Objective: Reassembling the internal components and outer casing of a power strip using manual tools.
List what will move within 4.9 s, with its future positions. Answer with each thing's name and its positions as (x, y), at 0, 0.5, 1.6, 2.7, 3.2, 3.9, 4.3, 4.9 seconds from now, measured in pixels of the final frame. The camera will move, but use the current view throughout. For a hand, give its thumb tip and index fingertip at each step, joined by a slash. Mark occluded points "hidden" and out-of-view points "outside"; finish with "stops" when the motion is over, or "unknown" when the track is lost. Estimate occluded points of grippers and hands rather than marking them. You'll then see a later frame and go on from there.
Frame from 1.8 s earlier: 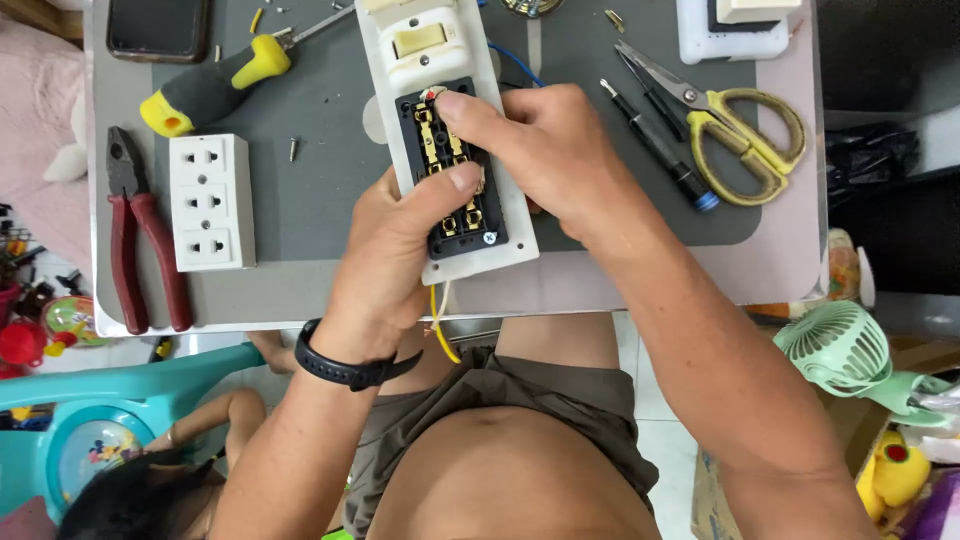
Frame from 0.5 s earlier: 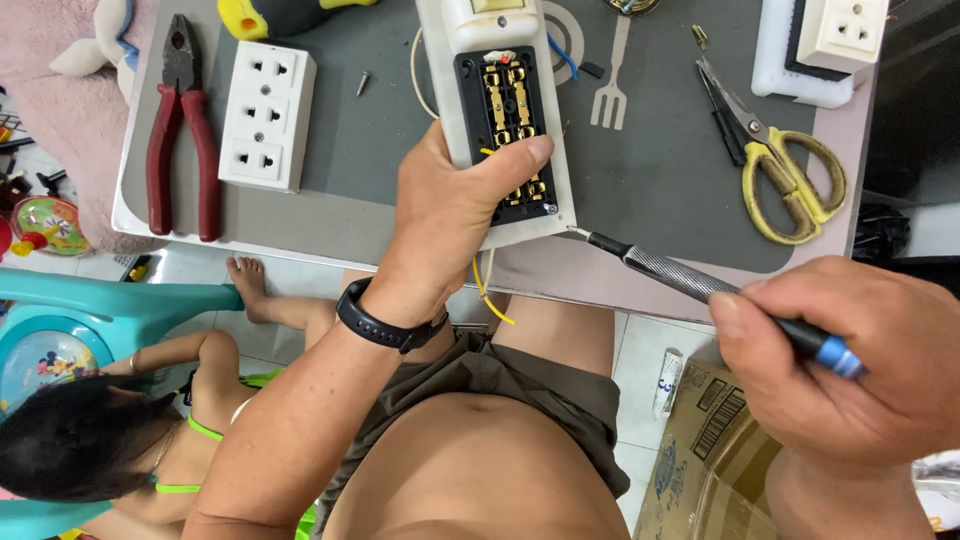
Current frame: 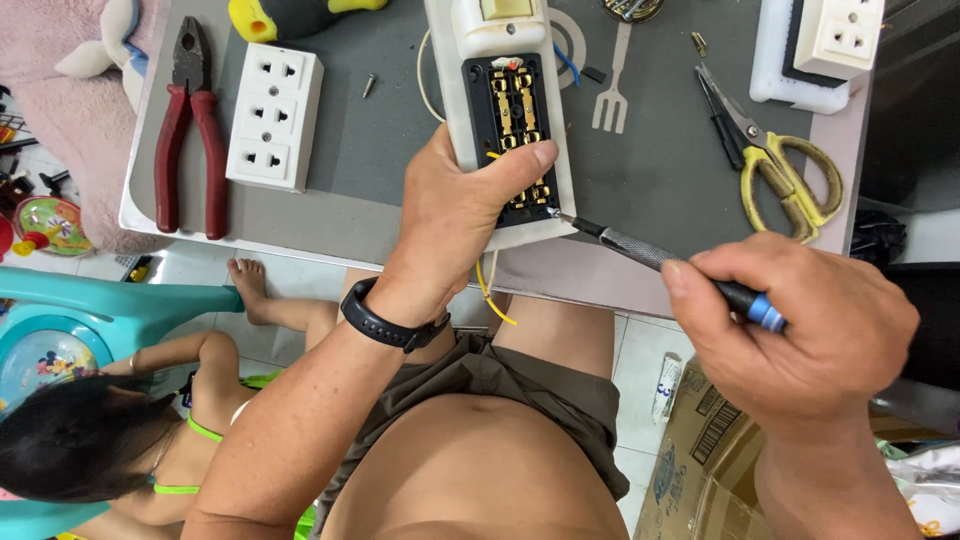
white switch and socket panel: (502, 87) (503, 90) (496, 86) (501, 93) (484, 85) (501, 87) (494, 88) (486, 142)
precision screwdriver with blue cap: (672, 267) (652, 234) (651, 213) (679, 152) (657, 171) stops
left hand: (549, 150)/(528, 125) (548, 153)/(526, 131) (540, 150)/(516, 130) (515, 228)/(492, 161) (483, 220)/(472, 162) (497, 226)/(488, 151) (490, 220)/(482, 145) (494, 223)/(479, 171)
right hand: (681, 239)/(704, 263) (644, 244)/(672, 231) (640, 206)/(700, 212) (694, 156)/(701, 137) (515, 103)/(507, 68) (524, 131)/(513, 84) (510, 128)/(500, 86) (417, 51)/(412, 67)

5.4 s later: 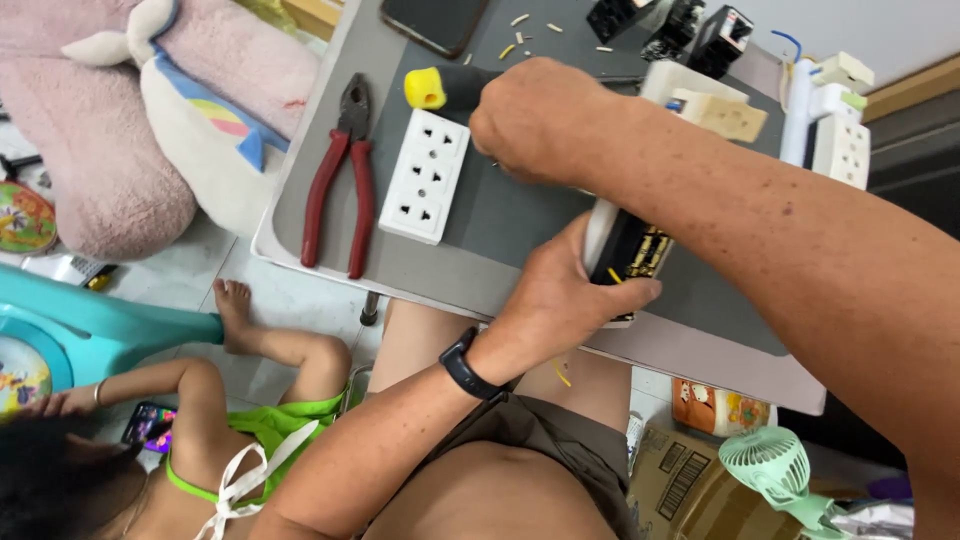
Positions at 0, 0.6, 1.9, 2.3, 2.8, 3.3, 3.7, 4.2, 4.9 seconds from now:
white switch and socket panel: (648, 222) (660, 193) (651, 191) (628, 182) (634, 192) (649, 185) (649, 188) (644, 251) (636, 245)
small silver screw: (598, 185) (786, 239) (658, 203) (649, 199) (639, 194) (644, 195) hidden hidden hidden
left hand: (649, 284)/(628, 243) (656, 287)/(633, 234) (654, 285)/(632, 240) (651, 278)/(632, 237) (649, 275)/(627, 238) (641, 277)/(623, 254) (645, 279)/(622, 257) (660, 312)/(611, 273) (623, 229)/(629, 222)
right hand: (517, 148)/(526, 148) (760, 252)/(782, 245) (682, 203)/(668, 218) (654, 195)/(665, 224) (659, 194)/(647, 182) (671, 206)/(654, 201) (674, 208)/(653, 208) (650, 236)/(636, 223) (735, 281)/(759, 255)

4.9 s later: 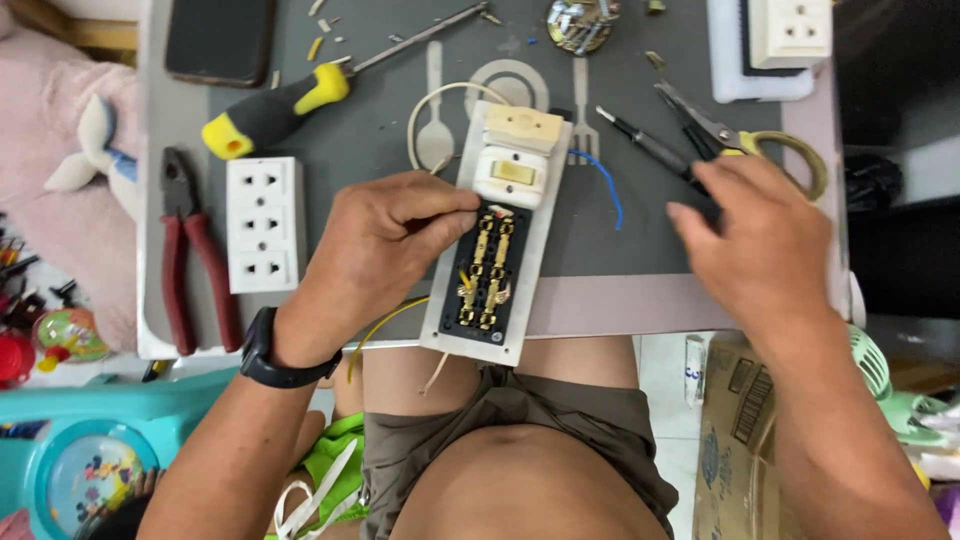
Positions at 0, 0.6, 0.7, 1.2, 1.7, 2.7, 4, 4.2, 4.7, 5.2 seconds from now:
precision screwdriver with blue cap: (660, 152) (731, 160) (687, 193) (532, 183) (505, 173) (512, 165) (492, 185) (489, 188) (508, 166) (507, 181)
small silver screw: hidden (469, 209) (469, 209) (477, 200) (487, 199) stops
left hand: (472, 217)/(480, 205) (457, 229)/(470, 192) (463, 225)/(474, 192) (468, 211)/(473, 182) (480, 210)/(481, 194) (476, 214)/(481, 196) (475, 218)/(482, 203) (476, 214)/(485, 199) stops
right hand: (678, 206)/(697, 165) (725, 171)/(744, 139) (690, 189)/(722, 162) (565, 159)/(585, 166) (497, 160)/(548, 157) (526, 173)/(532, 117) (476, 165)/(528, 184) (524, 180)/(491, 177) (511, 124)/(523, 124) (524, 158)/(525, 145)

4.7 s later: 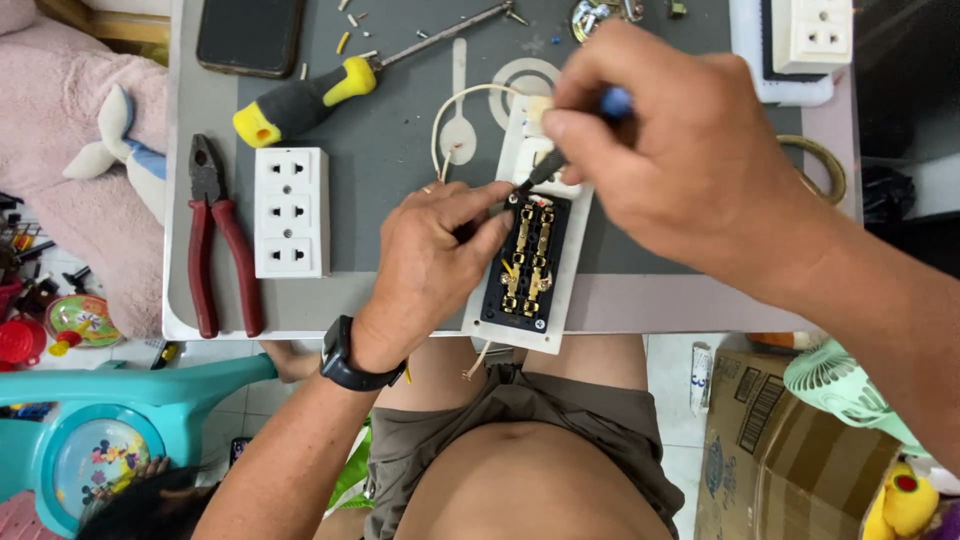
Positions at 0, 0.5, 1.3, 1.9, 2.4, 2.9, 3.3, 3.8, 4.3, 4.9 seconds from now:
white switch and socket panel: (531, 220) (531, 223) (539, 223) (540, 238) (536, 239) stops
precision screwdriver with blue cap: (558, 154) (559, 171) (566, 159) (551, 169) (539, 166) (529, 175) (534, 187) (521, 171) (516, 198) (522, 181)
left hand: (504, 216)/(512, 187) (506, 216)/(514, 188) (552, 305)/(495, 235) (569, 390)/(533, 276) (549, 363)/(533, 277) stops
right hand: (555, 116)/(569, 115) (565, 150)/(568, 137) (556, 148)/(574, 121) (554, 168)/(523, 127) (541, 149)/(536, 127) (525, 163)/(501, 135) (553, 174)/(504, 146) (477, 161)/(496, 130) (531, 204)/(480, 165) (506, 180)/(537, 157)

